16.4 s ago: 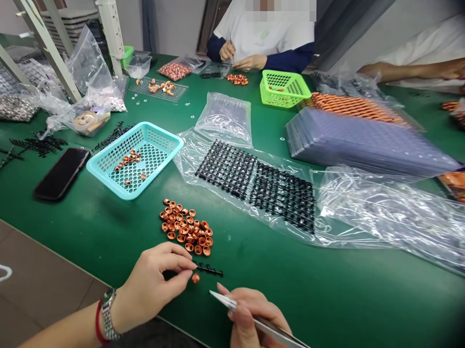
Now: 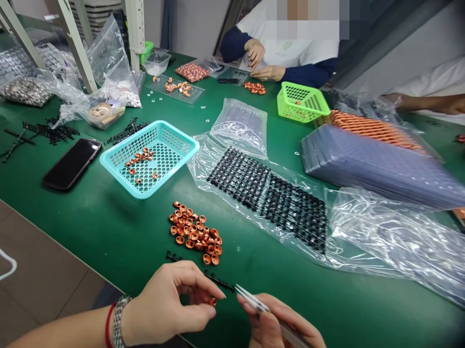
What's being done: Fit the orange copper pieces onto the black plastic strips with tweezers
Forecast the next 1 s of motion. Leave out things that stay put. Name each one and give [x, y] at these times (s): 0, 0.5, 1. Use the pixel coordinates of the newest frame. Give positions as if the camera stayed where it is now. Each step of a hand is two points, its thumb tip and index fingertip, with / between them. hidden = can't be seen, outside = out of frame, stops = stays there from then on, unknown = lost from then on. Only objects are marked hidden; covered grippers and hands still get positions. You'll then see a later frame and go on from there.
metal tweezers: hidden [272, 317] [266, 309]
left hand: [213, 309]/[225, 301] [181, 218]/[186, 221] [195, 252]/[202, 261]

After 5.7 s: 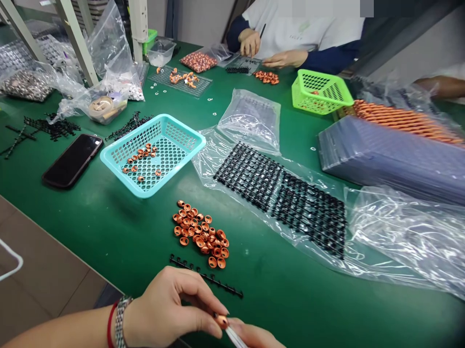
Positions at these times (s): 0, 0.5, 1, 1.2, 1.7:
metal tweezers: hidden hidden [291, 332] [274, 316] [271, 308]
left hand: [239, 347]/[230, 325] [236, 345]/[232, 321] [172, 201]/[183, 195] [179, 236]/[185, 244] [192, 276]/[205, 284]

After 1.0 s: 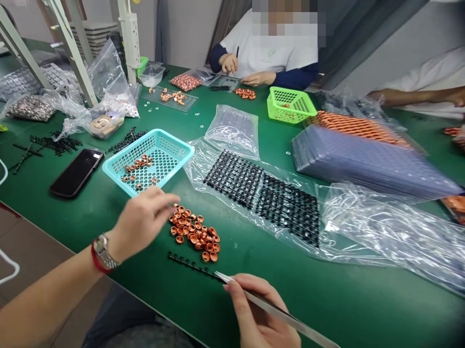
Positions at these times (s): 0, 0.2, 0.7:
metal tweezers: [275, 310] [262, 300] [258, 292]
left hand: [169, 203]/[178, 198] [177, 237]/[183, 244] [190, 271]/[202, 278]
right hand: [232, 285]/[232, 287] [223, 274]/[222, 278] [221, 270]/[219, 274]

